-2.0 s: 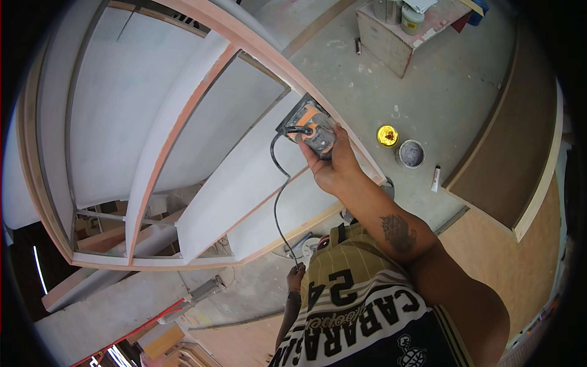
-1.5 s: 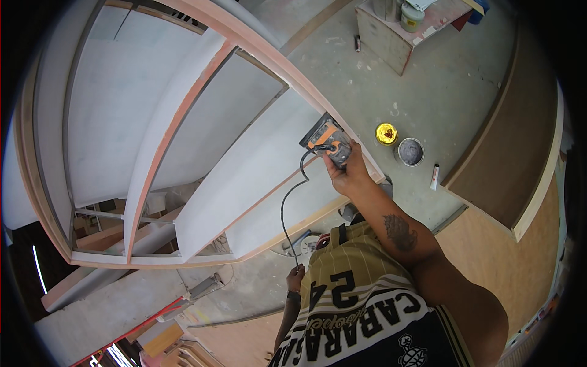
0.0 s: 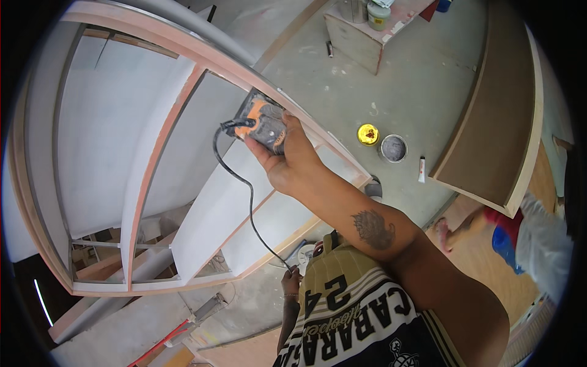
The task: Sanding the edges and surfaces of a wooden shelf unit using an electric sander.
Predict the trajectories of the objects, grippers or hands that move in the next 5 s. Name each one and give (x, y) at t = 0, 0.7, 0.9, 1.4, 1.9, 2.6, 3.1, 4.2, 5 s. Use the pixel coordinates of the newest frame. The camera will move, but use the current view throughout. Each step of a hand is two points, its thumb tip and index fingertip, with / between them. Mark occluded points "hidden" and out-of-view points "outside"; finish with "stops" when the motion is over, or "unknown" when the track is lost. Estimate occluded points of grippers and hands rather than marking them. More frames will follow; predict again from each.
grey and orange corded electric sander: (262, 122) (311, 152) (318, 156) (315, 154) (315, 154) (310, 152) (321, 158) (299, 142) (328, 164)
right hand: (287, 113)/(272, 117) (332, 151)/(321, 154) (337, 156)/(327, 159) (334, 155)/(324, 159) (331, 154)/(323, 157) (330, 151)/(320, 153) (337, 159)/(328, 162) (320, 141)/(310, 142) (345, 162)/(337, 165)

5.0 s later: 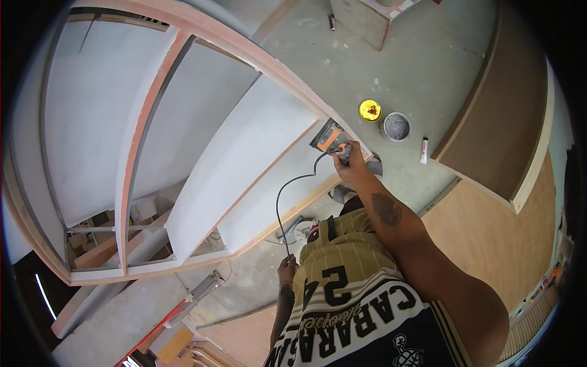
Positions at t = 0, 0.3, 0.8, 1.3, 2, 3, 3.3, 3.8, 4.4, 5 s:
grey and orange corded electric sander: (332, 140) (335, 141) (332, 138) (330, 135) (318, 127) (330, 137) (336, 143) (337, 142) (350, 135) (356, 141)
left hand: (293, 256)/(293, 254) (296, 257)/(295, 255) (295, 254)/(295, 252) (298, 255)/(297, 254) (299, 257)/(298, 255) (291, 260)/(291, 257) (284, 266)/(284, 263) (288, 262)/(288, 259) (319, 253)/(320, 252) (334, 203)/(330, 200)
right hand: (350, 139)/(341, 141) (351, 140)/(344, 143) (349, 139)/(341, 141) (348, 134)/(340, 137) (336, 127)/(327, 130) (349, 140)/(340, 142) (352, 146)/(344, 148) (353, 144)/(344, 148) (366, 134)/(357, 138) (369, 142)/(361, 145)

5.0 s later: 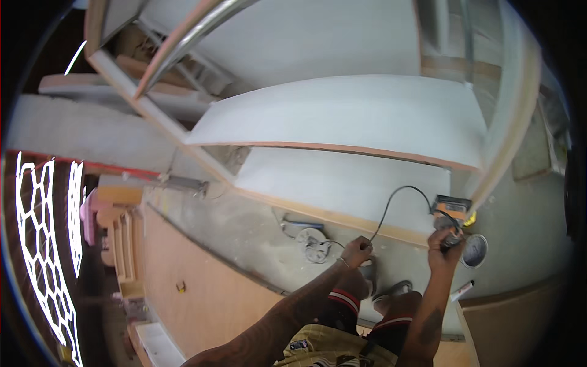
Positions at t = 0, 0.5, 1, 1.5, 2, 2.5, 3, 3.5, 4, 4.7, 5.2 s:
grey and orange corded electric sander: (449, 217) (447, 212) (447, 224) (451, 213) (456, 213) (459, 205) (454, 213) (458, 206) (449, 218) (450, 215) (452, 214)
left hand: (367, 248)/(365, 242) (429, 228)/(435, 208) (450, 231)/(448, 200) (457, 217)/(457, 192) (463, 212)/(462, 189) (468, 207)/(464, 178) (458, 212)/(455, 187) (465, 206)/(458, 173) (456, 220)/(449, 191) (452, 216)/(452, 195) (453, 213)/(451, 189)
right hand: (459, 230)/(450, 225) (459, 233)/(448, 221) (458, 239)/(440, 221) (454, 225)/(436, 212) (460, 229)/(444, 213) (460, 223)/(446, 203) (452, 230)/(442, 214) (457, 224)/(445, 211) (447, 232)/(437, 222) (443, 231)/(457, 210) (445, 231)/(462, 210)

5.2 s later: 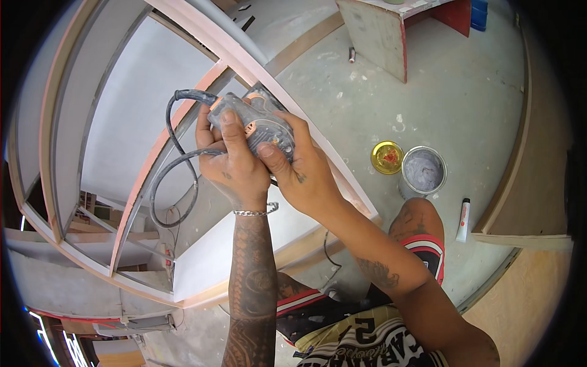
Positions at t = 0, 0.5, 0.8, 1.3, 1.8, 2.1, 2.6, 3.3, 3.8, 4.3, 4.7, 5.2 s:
grey and orange corded electric sander: (252, 123) (223, 102) (260, 128) (300, 170) (288, 156) (266, 126) (259, 119) (326, 192) (315, 182) (278, 143) (290, 159) (317, 185)
left hand: (227, 115)/(220, 105) (194, 88)/(184, 84) (240, 118)/(220, 111) (308, 177)/(279, 163) (296, 156)/(266, 146) (266, 114)/(240, 106) (253, 102)/(232, 96) (354, 203)/(331, 186) (334, 192)/(302, 175) (275, 132)/(248, 122) (287, 156)/(257, 140) (324, 196)/(296, 179)
right hand: (262, 150)/(283, 112) (231, 125)/(255, 92) (272, 154)/(287, 120) (328, 200)/(331, 164) (319, 181)/(322, 145) (293, 145)/(302, 114) (290, 130)/(292, 115) (360, 215)/(359, 188) (343, 214)/(345, 177) (293, 172)/(302, 136) (301, 192)/(313, 151) (331, 218)/(343, 182)

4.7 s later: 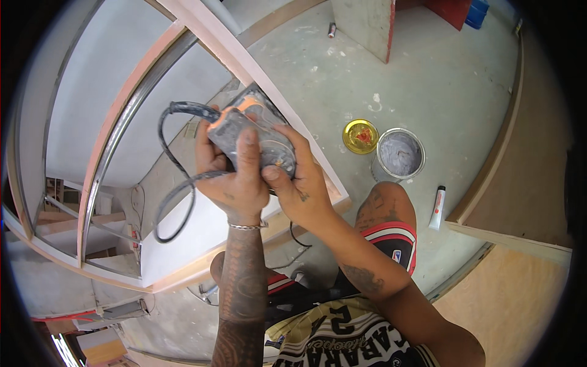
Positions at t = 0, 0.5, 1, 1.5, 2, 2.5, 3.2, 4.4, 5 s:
grey and orange corded electric sander: (252, 132) (284, 163) (248, 132) (198, 89) (175, 71) (175, 68) (275, 151) (289, 167) (247, 131)
left hand: (248, 129)/(215, 110) (291, 176)/(261, 156) (238, 132)/(213, 113) (170, 74)/(165, 64) (139, 49)/(150, 44) (136, 49)/(146, 44) (269, 163)/(237, 142) (296, 180)/(266, 161) (237, 127)/(206, 115)
right hand: (263, 172)/(281, 125) (298, 201)/(314, 161) (258, 174)/(278, 125) (196, 128)/(227, 81) (171, 104)/(206, 67) (163, 98)/(201, 65) (283, 195)/(295, 151) (308, 207)/(315, 166) (259, 171)/(276, 120)

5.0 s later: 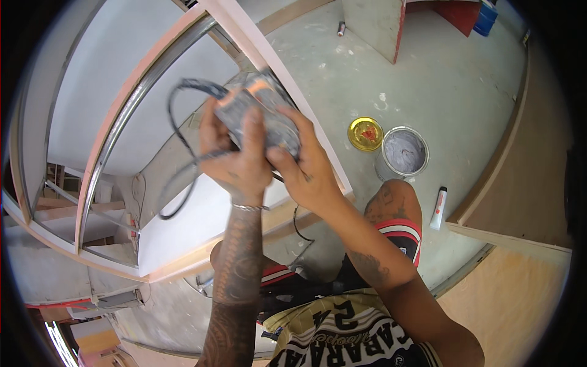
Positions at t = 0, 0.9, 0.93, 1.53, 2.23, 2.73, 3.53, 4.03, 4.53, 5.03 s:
grey and orange corded electric sander: (258, 114) (296, 156) (298, 159) (299, 163) (291, 146) (286, 146) (276, 139) (263, 126) (251, 112) (234, 101)
left hand: (248, 109)/(217, 97) (300, 172)/(269, 152) (302, 174)/(271, 154) (308, 177)/(281, 159) (294, 159)/(263, 141) (287, 156)/(257, 138) (272, 144)/(243, 126) (253, 122)/(225, 107) (234, 106)/(207, 93) (215, 88)/(189, 78)
right hand: (268, 153)/(286, 105) (312, 198)/(321, 156) (315, 198)/(321, 159) (318, 200)/(322, 163) (311, 185)/(313, 146) (301, 187)/(308, 145) (287, 178)/(299, 134) (273, 163)/(286, 117) (257, 149)/(273, 102) (237, 133)/(257, 89)

